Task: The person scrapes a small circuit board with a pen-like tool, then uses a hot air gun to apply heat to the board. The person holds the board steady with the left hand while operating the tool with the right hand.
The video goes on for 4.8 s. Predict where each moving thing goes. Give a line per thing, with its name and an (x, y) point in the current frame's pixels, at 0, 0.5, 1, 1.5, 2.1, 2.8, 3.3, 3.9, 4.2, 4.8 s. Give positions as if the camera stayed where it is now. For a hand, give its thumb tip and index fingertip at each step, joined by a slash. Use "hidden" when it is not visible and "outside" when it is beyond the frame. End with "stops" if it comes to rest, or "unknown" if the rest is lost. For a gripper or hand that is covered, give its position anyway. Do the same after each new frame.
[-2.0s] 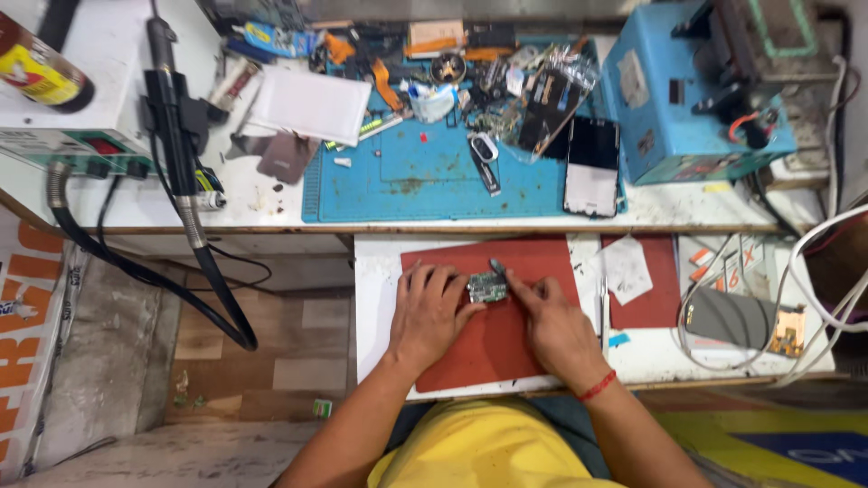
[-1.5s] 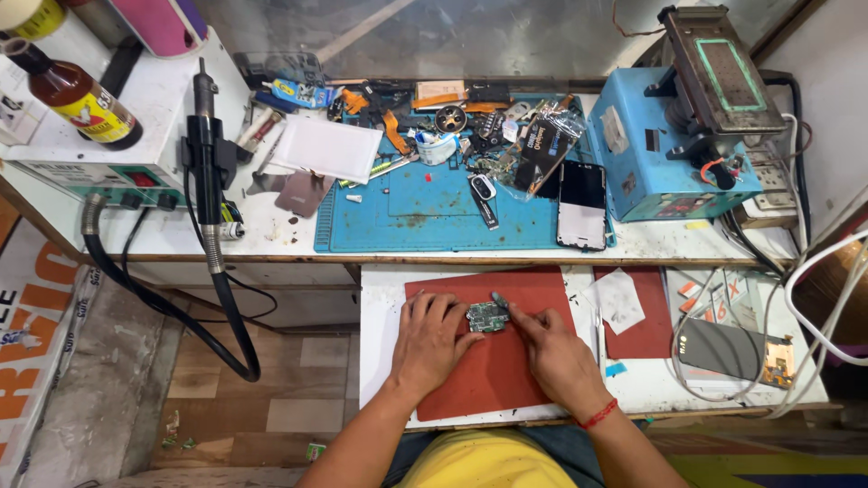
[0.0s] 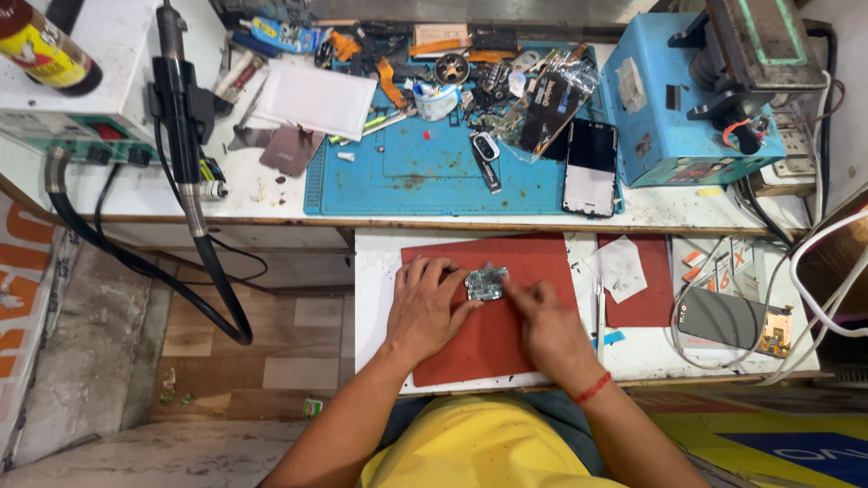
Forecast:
purple and teal toothbrush: (499, 279) (503, 275) (500, 265) (490, 277) (488, 282) (500, 267) (502, 266) (481, 287) (485, 282) (497, 260)
right hand: (527, 315)/(504, 281) (529, 313)/(507, 275) (526, 307)/(506, 272) (520, 314)/(496, 281) (522, 317)/(495, 282) (526, 307)/(510, 276) (530, 312)/(511, 275) (518, 322)/(487, 287) (515, 316)/(489, 283) (527, 302)/(507, 269)

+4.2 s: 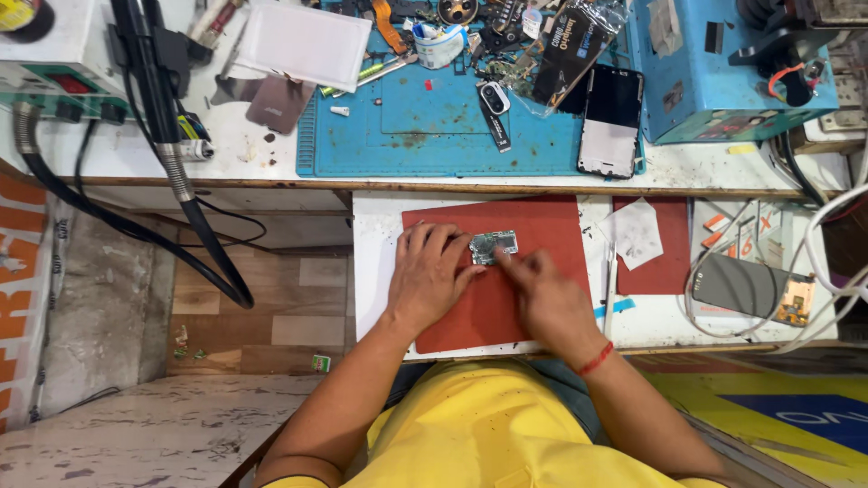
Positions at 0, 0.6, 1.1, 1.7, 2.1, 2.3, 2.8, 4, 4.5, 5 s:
purple and teal toothbrush: (492, 249) (507, 227) (510, 238) (499, 259) (503, 246) (503, 231) (510, 232) (517, 247) (493, 254) (492, 256)
right hand: (524, 286)/(497, 251) (537, 272)/(516, 236) (537, 284)/(516, 246) (529, 305)/(504, 261) (535, 289)/(510, 251) (534, 276)/(512, 239) (542, 276)/(518, 239) (536, 280)/(520, 241) (539, 289)/(503, 257) (535, 295)/(500, 258)

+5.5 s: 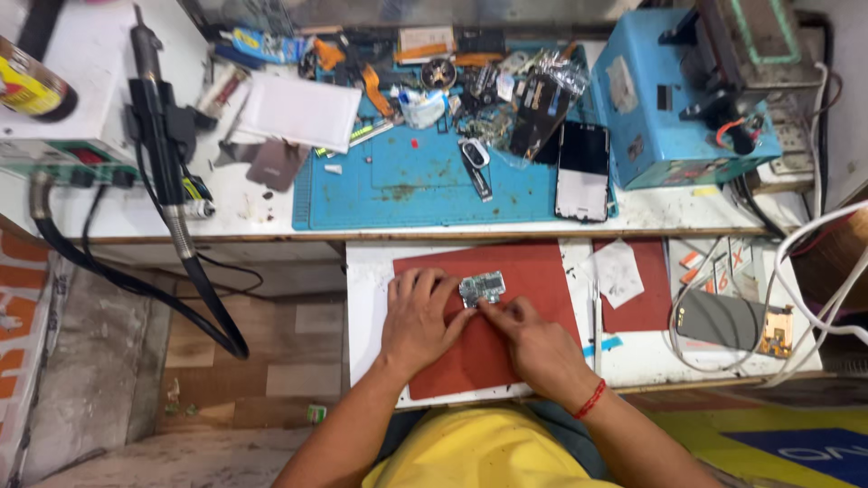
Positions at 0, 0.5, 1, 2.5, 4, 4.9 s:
purple and teal toothbrush: (476, 300) (476, 294) (475, 299) (477, 298) (486, 275) (477, 280)
right hand: (517, 329)/(482, 297) (522, 331)/(482, 292) (513, 334)/(481, 299) (517, 334)/(484, 299) (523, 318)/(496, 285) (509, 317)/(483, 287)

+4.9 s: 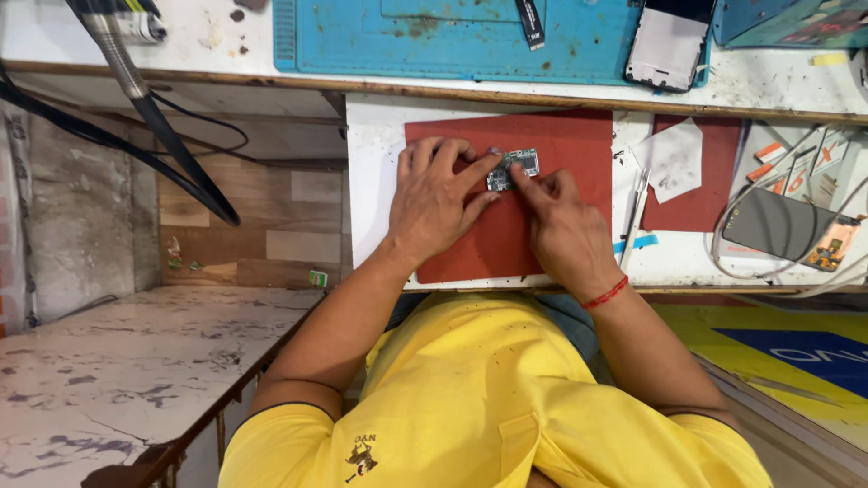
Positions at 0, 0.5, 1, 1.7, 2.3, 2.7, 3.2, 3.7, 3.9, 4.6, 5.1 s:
purple and teal toothbrush: (510, 165) (514, 185) (519, 164) (536, 150) (515, 188) (537, 153) (536, 153) (542, 159) (527, 177) (514, 183) (514, 186)
small green circuit board: (511, 169) (513, 166) (515, 170) (514, 168) (516, 173) (516, 173) (516, 170) (522, 179) (535, 165) (527, 169) (528, 169)
left hand: (494, 200)/(499, 155) (497, 195)/(495, 174) (504, 205)/(491, 157) (502, 196)/(491, 157) (502, 199)/(491, 156) (505, 203)/(490, 161) (506, 203)/(489, 160) (508, 210)/(493, 166) (518, 203)/(502, 153) (509, 200)/(496, 157) (509, 199)/(497, 156)
right hand: (541, 213)/(516, 174) (544, 229)/(518, 185) (551, 220)/(527, 177) (560, 203)/(545, 165) (544, 231)/(524, 189) (563, 213)/(546, 167) (564, 207)/(545, 161) (574, 214)/(554, 168) (566, 220)/(534, 172) (556, 226)/(522, 180) (554, 226)/(521, 179)

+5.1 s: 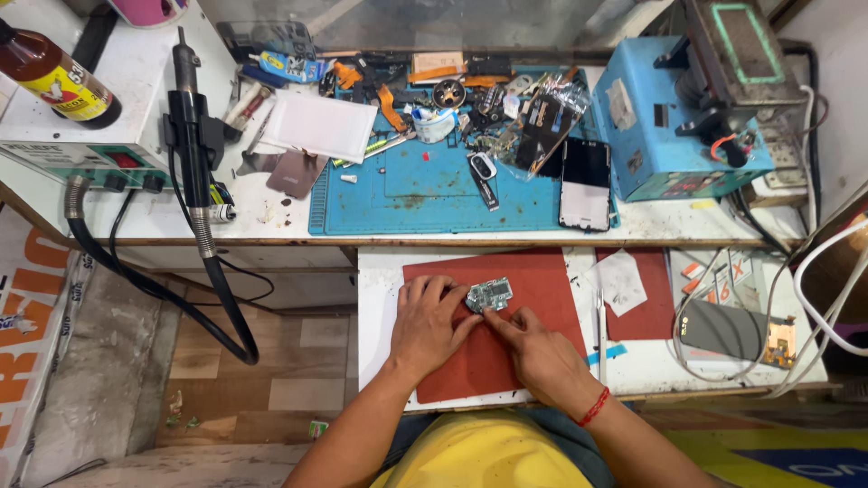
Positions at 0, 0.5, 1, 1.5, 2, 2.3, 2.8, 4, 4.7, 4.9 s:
purple and teal toothbrush: (481, 308) (485, 306) (486, 303) (488, 295) (488, 298) (484, 301) (483, 299) (487, 297) (501, 273) (505, 273)
right hand: (519, 339)/(487, 302) (519, 338)/(493, 304) (517, 337)/(491, 304) (527, 331)/(495, 295) (526, 332)/(495, 297) (518, 334)/(491, 303) (516, 333)/(490, 302) (525, 333)/(494, 300) (530, 315)/(510, 282) (530, 314)/(514, 282)

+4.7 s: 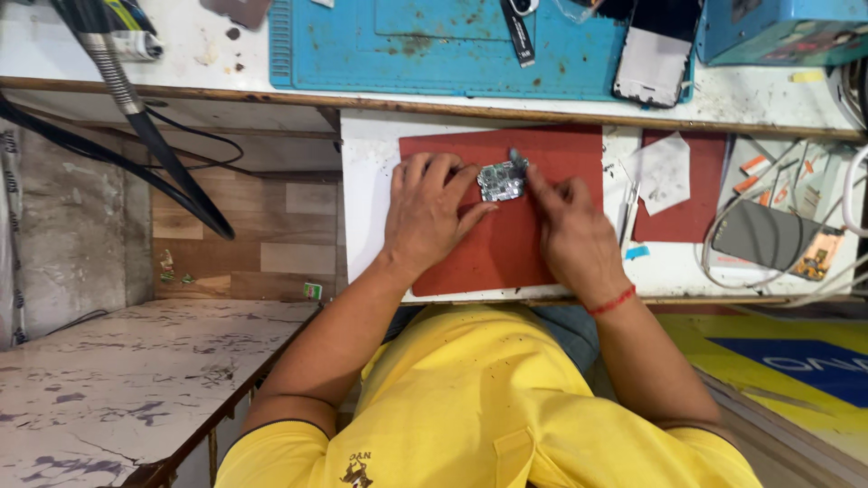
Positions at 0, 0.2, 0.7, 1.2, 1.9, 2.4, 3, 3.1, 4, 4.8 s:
purple and teal toothbrush: (519, 161) (525, 162) (503, 168) (504, 171) (497, 191) (557, 188) (553, 190) (550, 191) (577, 181) (614, 178)
black hot air gun with hose: (80, 16) (80, 16) (80, 16) (80, 16) (80, 16) (80, 16) (66, 42) (215, 57) (422, 212) (425, 205)
left hand: (494, 213)/(477, 172) (495, 210)/(478, 169) (492, 209)/(476, 162) (490, 206)/(478, 164) (488, 201)/(473, 163) (455, 198)/(424, 155) (95, 18)/outside (218, 74)/(184, 44) (450, 208)/(445, 178) (464, 220)/(454, 189)
right hand: (548, 215)/(530, 173) (549, 214)/(534, 173) (533, 228)/(512, 184) (522, 228)/(510, 181) (544, 230)/(510, 192) (571, 205)/(576, 166) (563, 202)/(577, 174) (554, 205)/(582, 170) (534, 197)/(553, 162) (537, 209)/(544, 167)

